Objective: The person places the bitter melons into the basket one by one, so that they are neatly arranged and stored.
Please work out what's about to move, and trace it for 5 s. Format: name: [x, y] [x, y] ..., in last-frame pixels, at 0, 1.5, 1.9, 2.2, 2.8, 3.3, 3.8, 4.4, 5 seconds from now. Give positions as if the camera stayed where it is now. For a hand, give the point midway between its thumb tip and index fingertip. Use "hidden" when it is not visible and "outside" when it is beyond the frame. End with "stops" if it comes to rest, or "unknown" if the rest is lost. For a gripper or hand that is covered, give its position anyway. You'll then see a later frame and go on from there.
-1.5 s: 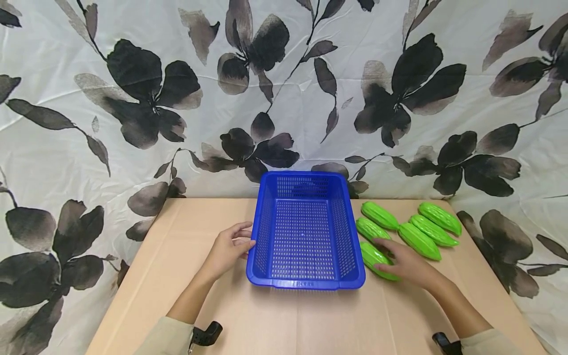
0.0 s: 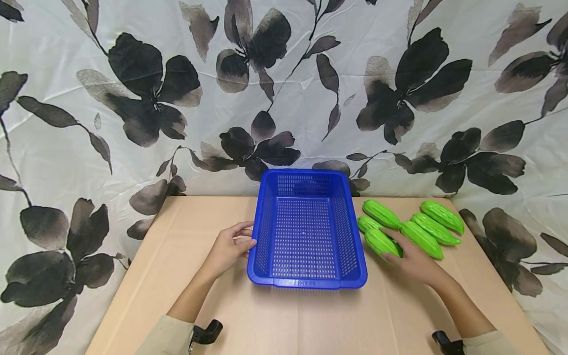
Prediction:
green bitter melon: [386, 247] [335, 214] [316, 212] [304, 224] [291, 248] [290, 257] [289, 261] [289, 266] [289, 269]
right hand: [381, 242] [329, 211] [309, 210] [297, 223] [284, 251] [283, 259] [285, 265] [286, 270] [284, 272]

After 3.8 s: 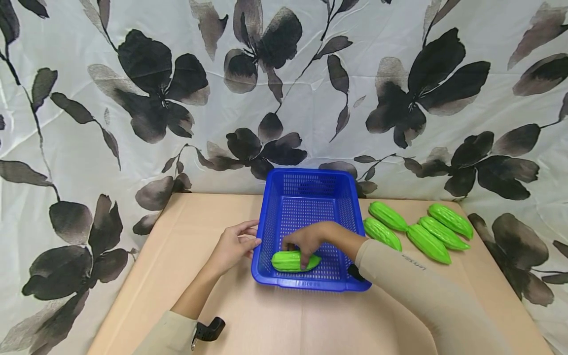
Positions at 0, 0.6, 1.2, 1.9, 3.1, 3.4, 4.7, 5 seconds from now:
right hand: [291, 265] [292, 270] [291, 272] [289, 271] [324, 229] [352, 216] [380, 231] [380, 232]

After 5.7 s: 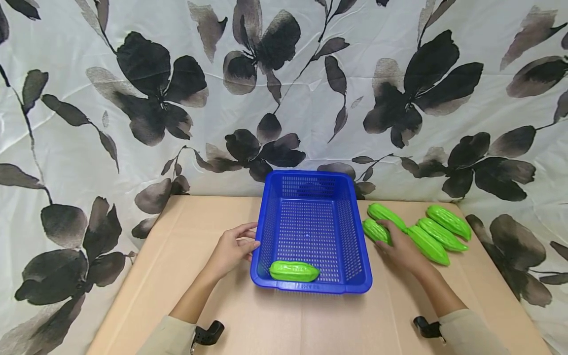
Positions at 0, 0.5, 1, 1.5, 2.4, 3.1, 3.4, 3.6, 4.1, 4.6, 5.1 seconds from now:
green bitter melon: [381, 235] [380, 235] [381, 235] [387, 225] [380, 199] [351, 196] [337, 197] [329, 197] [310, 205] [304, 221] [298, 235]
right hand: [378, 231] [379, 232] [379, 231] [385, 223] [378, 196] [347, 193] [333, 194] [324, 195] [304, 205] [297, 223] [292, 236]

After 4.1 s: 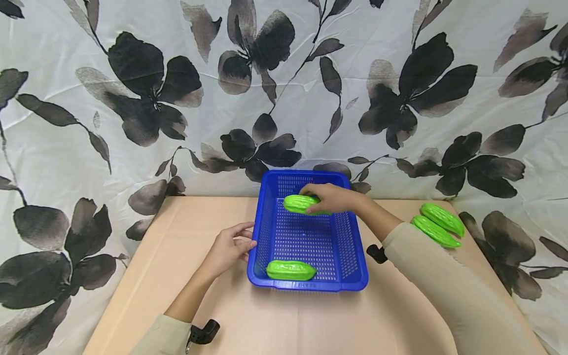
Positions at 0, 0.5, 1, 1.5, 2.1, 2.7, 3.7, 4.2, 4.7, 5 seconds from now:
green bitter melon: [307, 205] [301, 221] [296, 235] [292, 245] [292, 248] [291, 253] stops
right hand: [301, 205] [294, 223] [289, 236] [286, 246] [286, 251] [286, 256] [284, 255] [284, 255] [284, 251] [286, 239]

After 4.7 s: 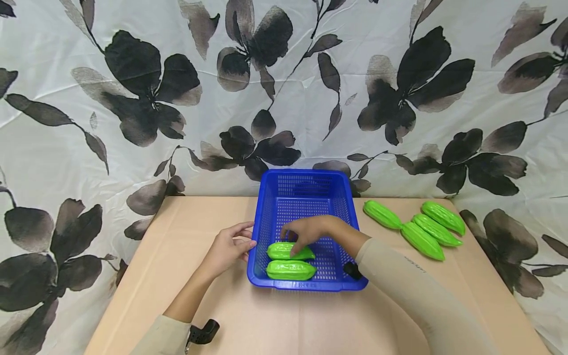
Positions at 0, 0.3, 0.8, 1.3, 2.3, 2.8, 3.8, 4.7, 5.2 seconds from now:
green bitter melon: [382, 215] [382, 215] [382, 215] [382, 215] [382, 215] [381, 215] [380, 205] [355, 189] [331, 189]
right hand: [284, 248] [285, 236] [311, 208] [355, 198] [378, 203] [375, 208] [372, 201] [352, 186] [325, 187]

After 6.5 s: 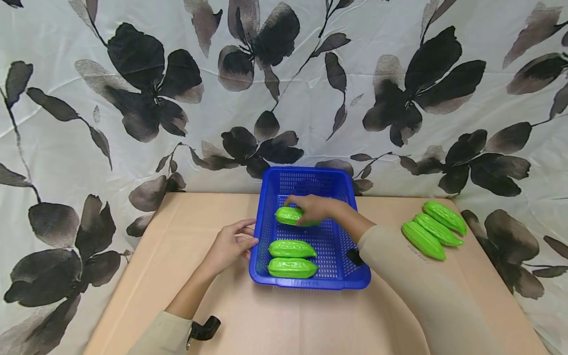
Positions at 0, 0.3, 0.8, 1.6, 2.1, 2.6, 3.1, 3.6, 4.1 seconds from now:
green bitter melon: [297, 217] [295, 223] [293, 230] stops
right hand: [289, 217] [287, 224] [286, 230] [285, 234] [287, 233] [286, 231] [295, 213] [333, 189] [377, 192]

